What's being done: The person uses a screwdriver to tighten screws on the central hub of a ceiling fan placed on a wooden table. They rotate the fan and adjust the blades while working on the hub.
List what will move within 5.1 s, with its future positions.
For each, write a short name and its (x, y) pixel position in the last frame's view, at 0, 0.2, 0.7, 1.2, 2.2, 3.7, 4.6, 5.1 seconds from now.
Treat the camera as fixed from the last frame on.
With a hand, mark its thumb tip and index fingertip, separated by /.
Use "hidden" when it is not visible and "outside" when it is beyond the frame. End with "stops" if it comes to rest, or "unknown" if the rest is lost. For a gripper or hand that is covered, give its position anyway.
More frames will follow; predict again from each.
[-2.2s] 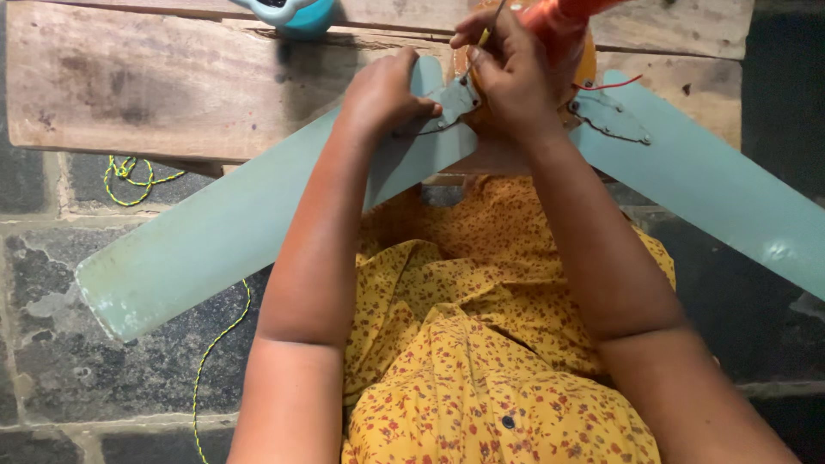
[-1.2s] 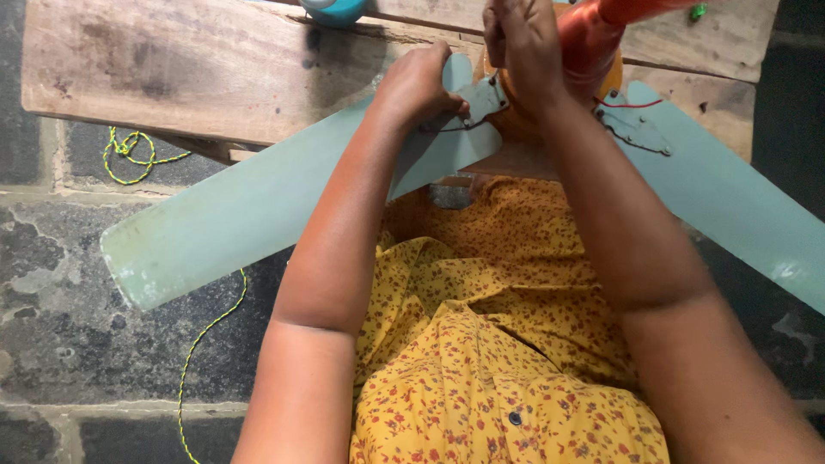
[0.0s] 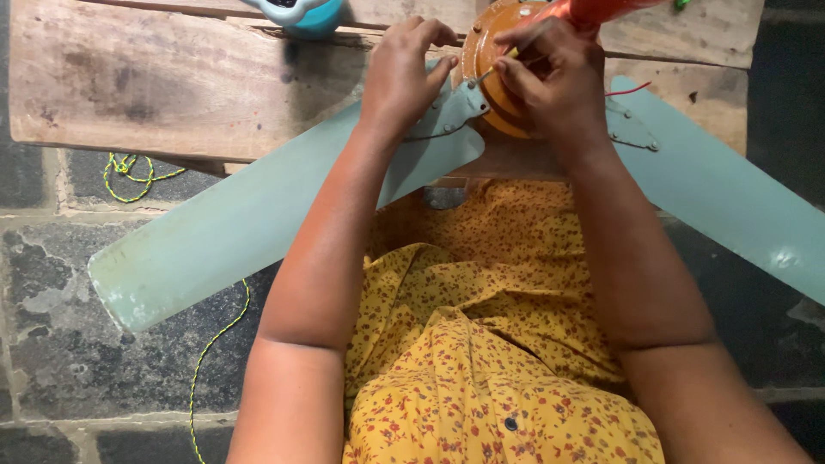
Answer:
thin yellow screwdriver: (508, 55) (508, 47) (503, 44) (501, 43) (490, 50) (483, 43) (482, 41) (484, 48)
left hand: (456, 59)/(447, 40) (455, 58)/(448, 41) (461, 83)/(460, 69) (461, 90)/(461, 79) (469, 89)/(470, 75) (487, 51)/(479, 42) (483, 51)/(492, 30) (493, 50)/(477, 46)
right hand: (500, 58)/(502, 39) (499, 51)/(507, 20) (489, 47)/(510, 35) (486, 46)/(503, 36) (477, 59)/(479, 53) (476, 52)/(493, 57) (471, 53)/(486, 49) (476, 56)/(481, 57)

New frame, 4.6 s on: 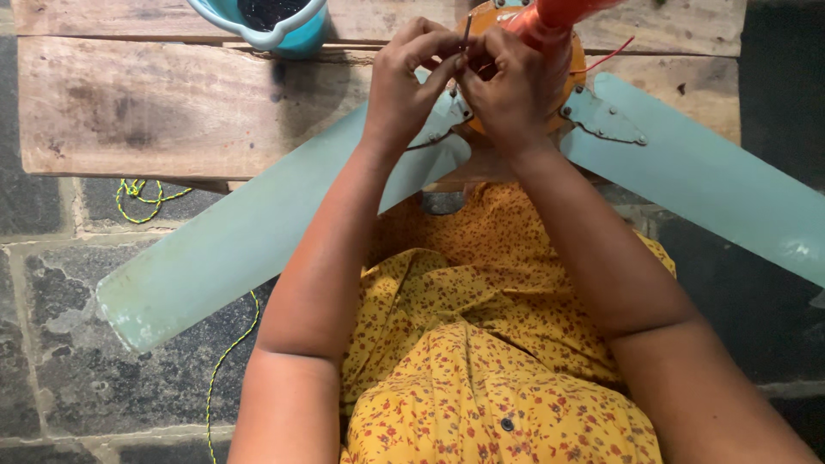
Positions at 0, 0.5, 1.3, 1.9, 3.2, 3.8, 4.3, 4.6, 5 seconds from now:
left hand: (463, 58)/(470, 37) (472, 56)/(456, 52) (468, 53)/(457, 45) (462, 60)/(456, 43) (468, 50)/(463, 42) (475, 53)/(459, 48) (468, 52)/(454, 50) (466, 56)/(452, 53) (465, 55)/(454, 46)

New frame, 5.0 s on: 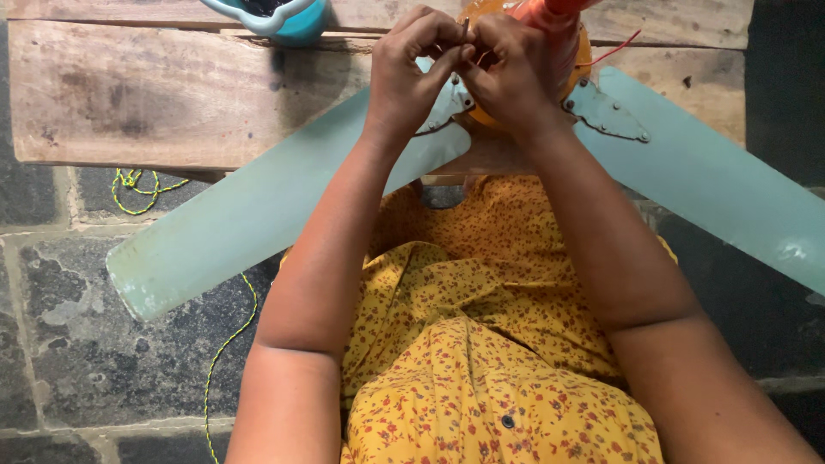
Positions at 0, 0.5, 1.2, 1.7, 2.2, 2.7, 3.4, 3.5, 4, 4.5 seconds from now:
left hand: (471, 49)/(460, 40) (475, 50)/(450, 50) (470, 42)/(441, 53) (471, 36)/(449, 36) (465, 38)/(464, 27) (465, 36)/(456, 37) (465, 43)/(455, 36) (464, 47)/(457, 37) (468, 44)/(449, 50) (474, 52)/(450, 61)

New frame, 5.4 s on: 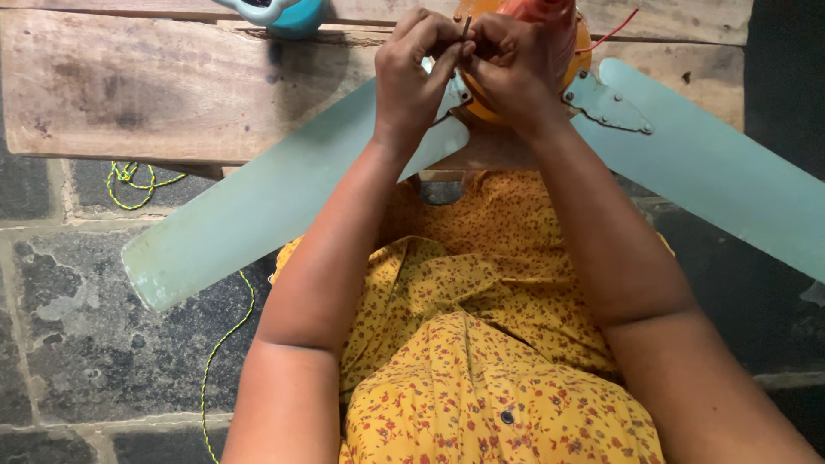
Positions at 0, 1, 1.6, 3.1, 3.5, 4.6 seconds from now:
thin yellow screwdriver: (464, 41) (470, 42) (477, 37) (521, 60) (486, 48) (462, 44)
orange ceiling fan with pale blue blades: (522, 55) (522, 55) (524, 60) (541, 54) (523, 58) (519, 60)
left hand: (469, 43)/(460, 39) (466, 45)/(471, 27) (419, 46)/(393, 12) (445, 83)/(416, 82) (469, 53)/(473, 28) (463, 51)/(462, 42)
right hand: (455, 47)/(470, 53) (449, 52)/(461, 52) (456, 46)/(464, 41) (486, 67)/(501, 62) (468, 66)/(472, 57) (449, 67)/(458, 57)

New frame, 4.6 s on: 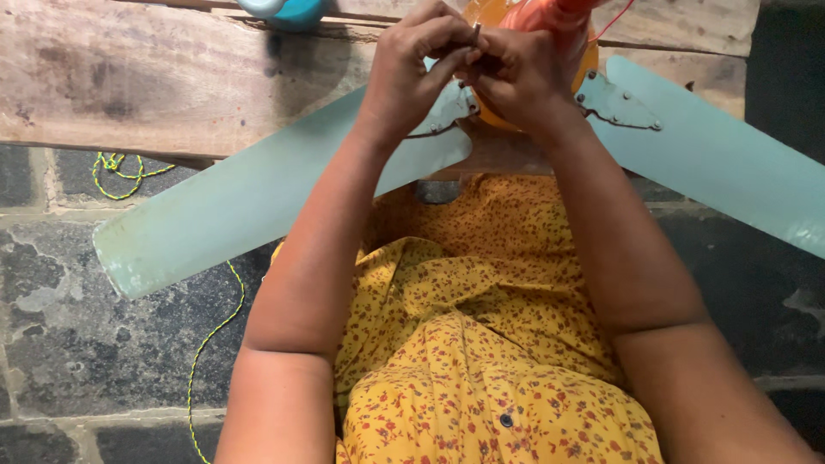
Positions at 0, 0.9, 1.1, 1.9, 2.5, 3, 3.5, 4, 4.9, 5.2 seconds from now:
thin yellow screwdriver: (473, 43) (481, 44) (484, 38) (504, 73) (501, 68) (506, 69) (511, 71) (516, 72) (515, 43) (511, 51)
orange ceiling fan with pale blue blades: (530, 61) (530, 61) (539, 56) (545, 55) (545, 56) (546, 59) (546, 61) (537, 54) stops
left hand: (474, 50)/(474, 41) (482, 54)/(464, 30) (439, 54)/(412, 35) (456, 80)/(425, 71) (457, 85)/(425, 75) (459, 86)/(428, 83) (460, 96)/(430, 88) (456, 87)/(426, 84) (450, 85)/(423, 82) (449, 87)/(420, 83)
right hand: (457, 66)/(467, 57) (464, 51)/(470, 53) (470, 50)/(472, 39) (544, 7)/(548, 24) outside/(543, 20) (516, 2)/(505, 65) (451, 15)/(475, 64) (492, 87)/(501, 77) (494, 63)/(499, 51) (490, 65)/(500, 57)

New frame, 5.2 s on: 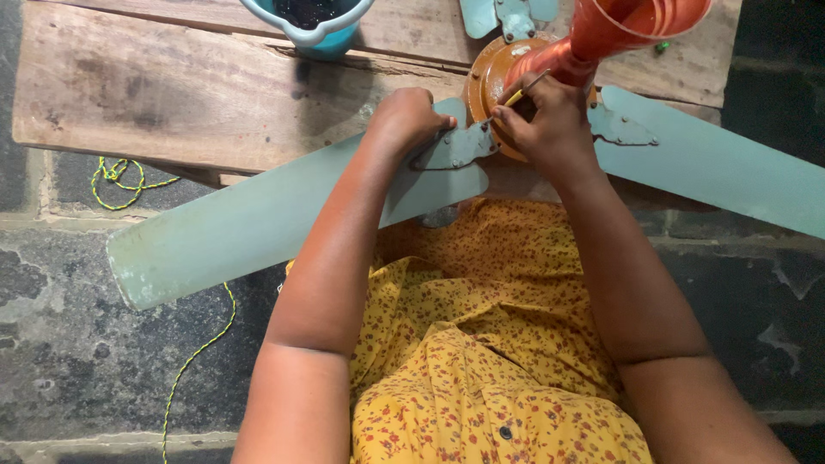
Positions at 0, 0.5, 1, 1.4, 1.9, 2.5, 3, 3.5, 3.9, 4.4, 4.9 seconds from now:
thin yellow screwdriver: (514, 97) (509, 99) (510, 113) (513, 105) (516, 97) (523, 95) (515, 99) (515, 86) (511, 90) (507, 88) (505, 95)
right hand: (495, 108)/(504, 101) (493, 112)/(498, 102) (491, 126)/(488, 120) (503, 117)/(498, 105) (512, 110)/(498, 86) (497, 98)/(502, 89) (512, 115)/(507, 97) (508, 96)/(510, 87) (510, 96)/(514, 87) (502, 95)/(515, 88) (503, 98)/(498, 94)

